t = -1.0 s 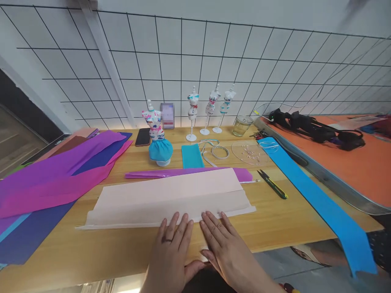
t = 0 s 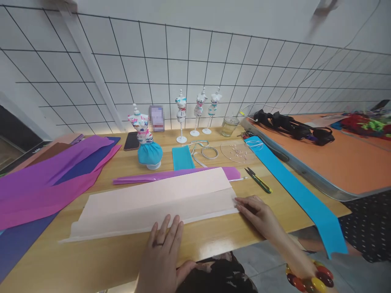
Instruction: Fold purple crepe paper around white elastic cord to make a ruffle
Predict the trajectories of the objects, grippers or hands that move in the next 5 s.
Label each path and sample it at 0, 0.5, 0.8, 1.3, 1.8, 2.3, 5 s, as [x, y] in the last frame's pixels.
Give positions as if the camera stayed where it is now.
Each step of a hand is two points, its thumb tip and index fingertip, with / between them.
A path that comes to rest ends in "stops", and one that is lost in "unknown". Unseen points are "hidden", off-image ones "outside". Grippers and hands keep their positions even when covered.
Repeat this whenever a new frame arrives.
pale pink crepe paper sheet: [159, 204] [158, 205] [158, 205] [166, 204] [170, 207] [171, 207] [163, 202]
left hand: [192, 259]/[185, 224] [191, 259]/[185, 225] [191, 259]/[186, 225] [194, 269]/[184, 226] [157, 283]/[147, 231] [110, 276]/[100, 242] unknown
right hand: [239, 206]/[234, 201] [241, 206]/[237, 200] [241, 211]/[234, 203] [192, 242]/[181, 225] [191, 251]/[179, 229] [191, 253]/[179, 231] [236, 224]/[235, 200]

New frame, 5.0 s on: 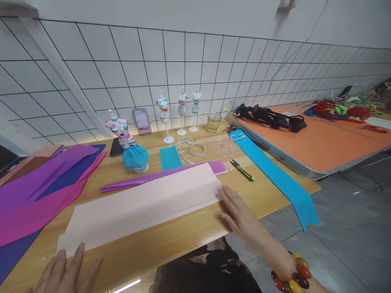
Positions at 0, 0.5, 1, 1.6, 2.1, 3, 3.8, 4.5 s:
pale pink crepe paper sheet: [152, 203] [148, 205] [153, 203] [155, 204] [159, 205] [177, 229] [183, 176] [200, 185]
right hand: [222, 214]/[219, 192] [222, 218]/[218, 197] [225, 194]/[223, 185] [219, 193]/[216, 192] [219, 196]/[217, 195] [234, 197]/[231, 191] [201, 121]/[202, 118] [225, 181]/[221, 180]

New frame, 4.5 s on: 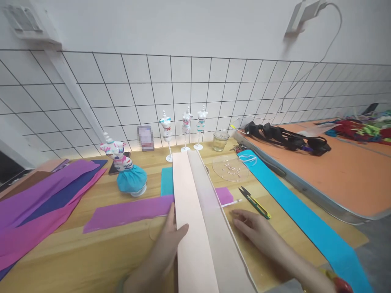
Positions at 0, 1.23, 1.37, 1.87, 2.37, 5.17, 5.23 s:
pale pink crepe paper sheet: [202, 224] [199, 217] [201, 215] [201, 214] [201, 216] [97, 279] [97, 279]
black and yellow thread snips: [255, 203] [255, 203] [255, 203] [259, 204] [285, 284] [210, 206] [205, 205]
left hand: [191, 222]/[175, 203] [233, 230]/[224, 203] [238, 236]/[228, 205] [249, 251]/[232, 211] [251, 263]/[232, 211] outside outside
right hand: [234, 220]/[229, 217] [257, 273]/[247, 262] [264, 245]/[255, 233] [274, 220]/[263, 204] [267, 282]/[267, 288] [200, 219]/[205, 222] [192, 218]/[198, 221]

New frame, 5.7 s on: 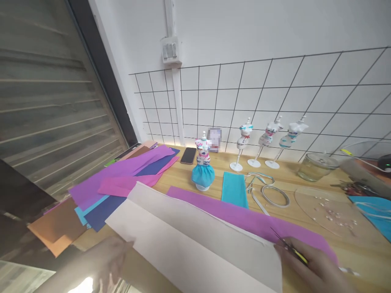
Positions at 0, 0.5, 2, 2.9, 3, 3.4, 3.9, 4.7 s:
pale pink crepe paper sheet: [191, 240] [196, 239] [197, 235] [194, 236] stops
black and yellow thread snips: [292, 249] [311, 272] [294, 248] [287, 245] [286, 245] [286, 246] [279, 244] [275, 243]
left hand: [138, 237]/[121, 258] [235, 214]/[234, 222] [260, 229]/[255, 234] [260, 231]/[255, 236] [260, 231]/[255, 236] [258, 232]/[256, 237] [258, 231]/[255, 237] [256, 230]/[253, 235]
right hand: [275, 249]/[274, 255] [294, 274]/[283, 263] [298, 248]/[304, 269] [291, 248]/[307, 268] [290, 247]/[310, 269] [290, 250]/[310, 269] [281, 246]/[301, 265] [278, 244]/[283, 260]

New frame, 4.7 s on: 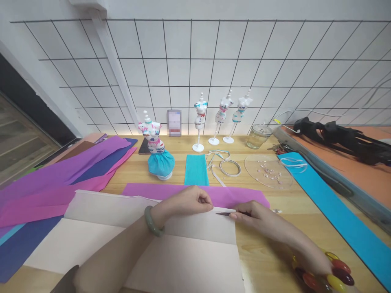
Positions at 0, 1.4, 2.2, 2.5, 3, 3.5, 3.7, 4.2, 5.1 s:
black and yellow thread snips: [229, 214] [223, 214] [214, 214] [214, 212] [213, 212] [209, 212] [208, 212] [209, 212] [219, 220]
left hand: [212, 209]/[210, 214] [200, 206]/[200, 211] [201, 205]/[202, 210] [202, 206]/[202, 210] [195, 206]/[196, 210] [195, 207]/[197, 208] [195, 206]/[196, 208] [191, 208]/[191, 208] [188, 206]/[189, 208]
right hand: [230, 215]/[235, 226] [224, 214]/[218, 201] [215, 214]/[210, 198] [214, 213]/[209, 199] [214, 214]/[208, 198] [208, 212]/[204, 196] [209, 212]/[203, 197] [210, 212]/[203, 198] [219, 222]/[225, 228]

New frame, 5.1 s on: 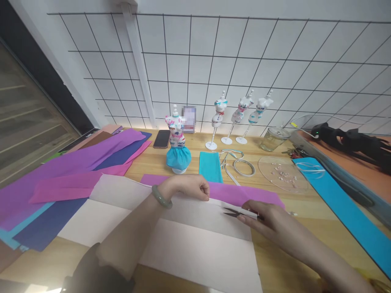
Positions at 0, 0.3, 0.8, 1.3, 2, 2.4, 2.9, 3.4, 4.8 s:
black and yellow thread snips: [238, 214] [259, 199] [235, 212] [219, 208] [214, 207] [215, 205] [215, 206] [216, 205] [203, 204]
left hand: [206, 199]/[206, 201] [205, 200]/[205, 201] [206, 200]/[206, 201] [207, 202]/[207, 202] [201, 201]/[201, 201] [201, 202]/[201, 201] [201, 202]/[201, 201] [188, 199]/[188, 200] [184, 199]/[187, 200]
right hand: [240, 216]/[244, 222] [261, 202]/[259, 203] [232, 214]/[234, 217] [221, 208]/[225, 209] [216, 206]/[221, 211] [218, 205]/[222, 211] [218, 205]/[221, 211] [219, 205]/[216, 199] [206, 203]/[204, 190]

